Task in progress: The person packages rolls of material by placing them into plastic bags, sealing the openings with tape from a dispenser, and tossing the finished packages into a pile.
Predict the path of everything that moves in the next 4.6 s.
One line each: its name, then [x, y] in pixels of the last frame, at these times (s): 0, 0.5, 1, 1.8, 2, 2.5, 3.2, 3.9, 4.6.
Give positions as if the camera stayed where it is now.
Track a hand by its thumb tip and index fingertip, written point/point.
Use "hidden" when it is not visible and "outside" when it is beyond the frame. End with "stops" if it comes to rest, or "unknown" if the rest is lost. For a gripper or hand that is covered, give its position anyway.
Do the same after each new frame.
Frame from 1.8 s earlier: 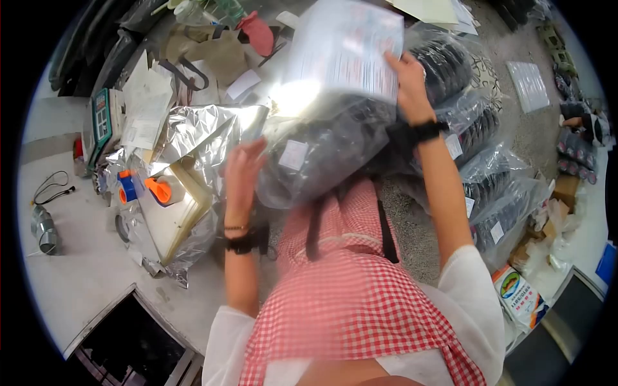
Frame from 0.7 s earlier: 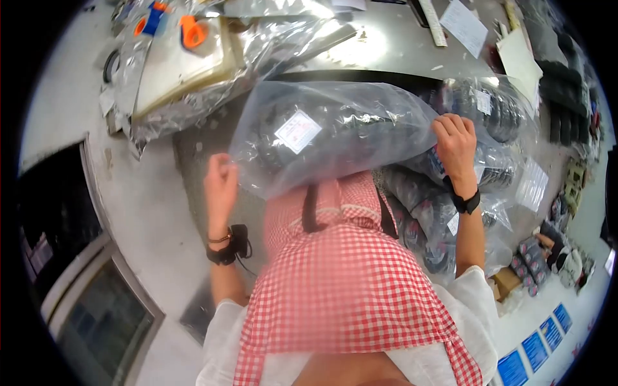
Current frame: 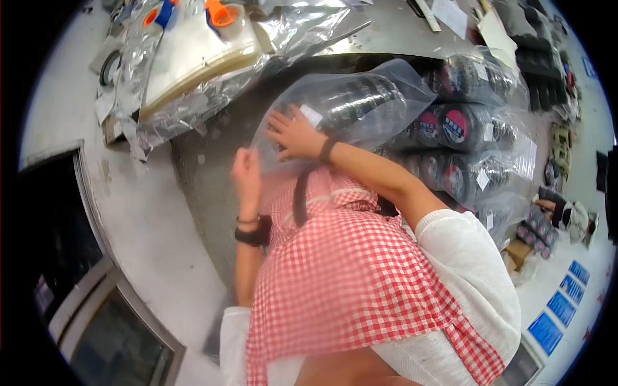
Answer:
clear plastic bag of black rolls: [343, 111] [290, 133] [289, 118] [278, 127] [297, 116] [315, 80] [269, 108] [245, 137] [210, 131]
blue and orange tape dispenser: [159, 14] [159, 14] [159, 14] [159, 14] [159, 14] [159, 14] [159, 14] [161, 10] [225, 114]
left hand: [255, 150]/[253, 161] [226, 165]/[203, 132] [307, 142]/[310, 137] [309, 121]/[299, 114] [300, 119]/[296, 127] [300, 106]/[294, 112] [300, 106]/[297, 114] [283, 127]/[286, 129] [262, 107]/[268, 108]
right hand: [279, 159]/[266, 131] [356, 143]/[357, 145] [327, 123]/[321, 117] [325, 109]/[329, 107] [367, 89]/[368, 90] [423, 26]/[423, 29] outside [154, 18]/[173, 0] [228, 108]/[225, 83]

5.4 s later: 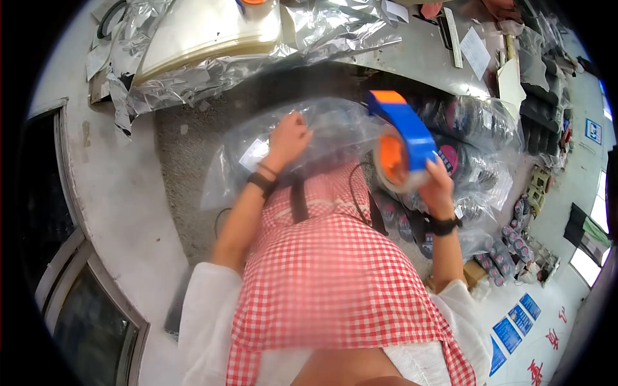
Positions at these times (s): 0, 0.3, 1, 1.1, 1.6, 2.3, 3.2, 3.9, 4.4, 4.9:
clear plastic bag of black rolls: [299, 143] [280, 158] [282, 124] [289, 131] [285, 148] [273, 144] [290, 164] [253, 232] [233, 213] [214, 215]
blue and orange tape dispenser: [401, 140] [311, 103] [339, 200] [329, 181] [343, 193] [238, 132] [303, 207] [258, 233] [242, 226] [252, 224]
left hand: [313, 132]/[304, 134] [314, 142]/[307, 144] [298, 96]/[289, 101] [301, 103]/[292, 109] [259, 173]/[251, 168] [246, 145]/[244, 145] [251, 166]/[252, 171] [236, 226]/[227, 220] [248, 174]/[262, 156] [218, 195]/[234, 190]
right hand: [433, 152]/[407, 149] [312, 84]/[305, 97] [345, 220]/[347, 208] [334, 196]/[337, 185] [349, 195]/[349, 189] [239, 110]/[238, 123] [298, 209]/[312, 202] [240, 252]/[249, 252] [222, 243]/[231, 245] [244, 244]/[243, 230]

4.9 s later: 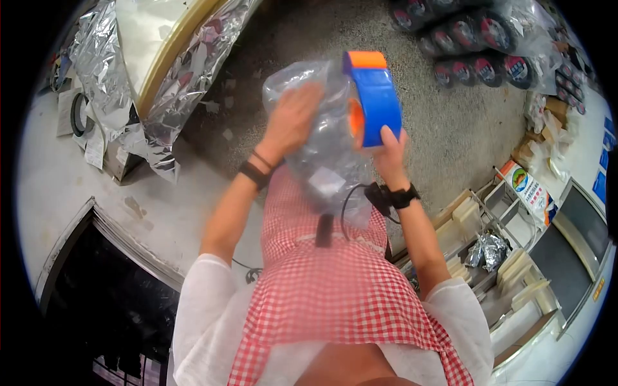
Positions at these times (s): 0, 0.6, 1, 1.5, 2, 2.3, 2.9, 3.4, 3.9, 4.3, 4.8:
clear plastic bag of black rolls: [319, 135] [305, 126] [310, 127] [316, 125] [299, 109] [299, 109] [314, 122] [317, 103] [313, 84] [313, 102] [271, 127]
blue and orange tape dispenser: [372, 99] [293, 85] [300, 74] [325, 106] [306, 70] [281, 82] [314, 97] [327, 91] [409, 217] [362, 195] [344, 169]
left hand: [307, 113]/[321, 91] [276, 32]/[286, 44] [290, 38]/[291, 41] [319, 66]/[318, 58] [322, 179]/[330, 172] [319, 215]/[327, 189] [368, 190]/[373, 176] [363, 151]/[357, 148] [354, 132]/[354, 134] [337, 151]/[334, 147] [286, 162]/[283, 174]
right hand: [381, 126]/[366, 117] [300, 121]/[301, 104] [306, 101]/[305, 91] [331, 137]/[329, 127] [317, 67]/[310, 82] [285, 77]/[285, 93] [311, 93]/[309, 104] [323, 73]/[320, 87] [421, 227]/[408, 220] [366, 210]/[368, 199] [338, 165]/[339, 160]

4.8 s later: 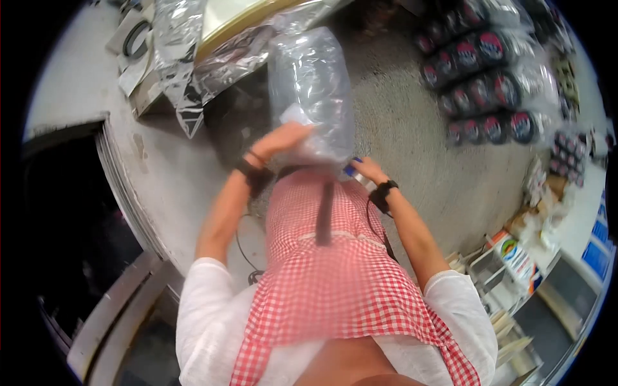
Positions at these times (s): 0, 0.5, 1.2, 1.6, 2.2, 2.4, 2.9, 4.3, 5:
clear plastic bag of black rolls: [312, 96] [273, 102] [282, 152] [264, 144] [304, 110] [294, 130] [291, 83] hidden hidden
blue and orange tape dispenser: [355, 171] [318, 61] [240, 141] [350, 116] [325, 20] [292, 43] [333, 8] [114, 142] [467, 215]
left hand: [315, 126]/[306, 142] [272, 141]/[271, 144] [287, 132]/[260, 157] [251, 146]/[223, 163] [330, 150]/[283, 170] [351, 168]/[342, 168] [284, 154]/[283, 154] [89, 206]/[88, 199] [498, 154]/[514, 149]
right hand: [351, 164]/[352, 163] [342, 44]/[337, 62] [221, 146]/[235, 143] [369, 114]/[362, 110] [320, 41]/[313, 36] [280, 75]/[286, 62] [320, 23]/[333, 32] [108, 122]/[108, 120] [473, 214]/[475, 209]

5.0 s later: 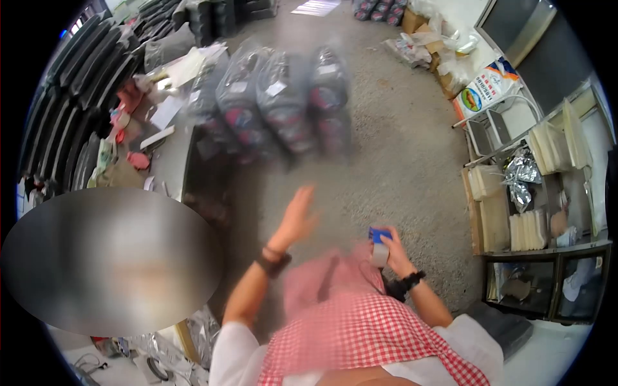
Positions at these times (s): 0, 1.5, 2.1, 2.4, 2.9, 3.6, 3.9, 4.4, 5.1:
blue and orange tape dispenser: [380, 245] [349, 108] [269, 143] [221, 139] [237, 165] [236, 134] [208, 165] [234, 200] [245, 169]
clear plastic bag of black rolls: [330, 101] [309, 209] [273, 219] [274, 223] [285, 243] [286, 228] [287, 231] [282, 233] [286, 236]
left hand: [316, 211]/[314, 186] [270, 248]/[268, 251] [276, 287]/[274, 290] [284, 283]/[284, 286] [269, 315]/[270, 310] [264, 221]/[252, 209] [272, 223]/[261, 210] [242, 271]/[239, 267] [260, 221]/[256, 206]
right hand: [381, 238]/[381, 228] [335, 129]/[341, 124] [254, 154]/[263, 149] [218, 166]/[225, 152] [241, 172]/[252, 168] [242, 153]/[248, 148] [237, 182]/[224, 177] [255, 196]/[254, 194] [269, 170]/[266, 164]

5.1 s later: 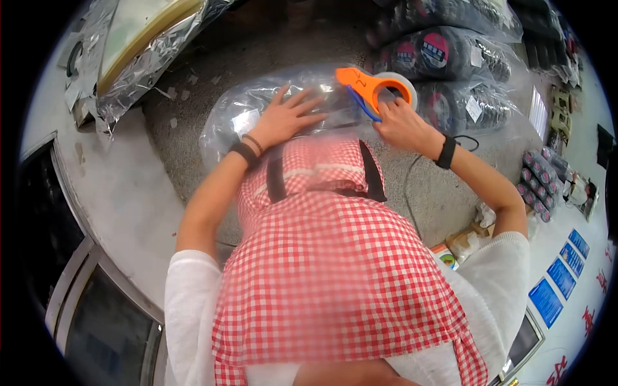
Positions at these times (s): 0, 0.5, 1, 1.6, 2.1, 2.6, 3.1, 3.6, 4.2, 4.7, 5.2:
blue and orange tape dispenser: [378, 92] [390, 62] [312, 69] [326, 70] [317, 121] [327, 159] [296, 127] [213, 81] [266, 172] [307, 153] [181, 66]
clear plastic bag of black rolls: [290, 114] [295, 106] [273, 115] [285, 117] [284, 96] [281, 91] [284, 107] [263, 119] [274, 80] [217, 108] [187, 103]
left hand: [306, 124]/[325, 115] [309, 103]/[304, 103] [307, 101]/[302, 104] [308, 98]/[302, 104] [296, 66]/[289, 70] [289, 103]/[273, 83] [236, 125]/[234, 132] [242, 129]/[241, 134] [225, 73]/[220, 84] [170, 110]/[166, 117] [158, 112]/[155, 115]
right hand: [379, 131]/[387, 123] [384, 87]/[381, 85] [304, 42]/[310, 44] [341, 54]/[353, 37] [327, 139]/[336, 116] [319, 159]/[324, 151] [328, 128]/[318, 108] [205, 62]/[213, 59] [271, 189]/[275, 174] [306, 144]/[309, 139] [195, 97]/[188, 96]

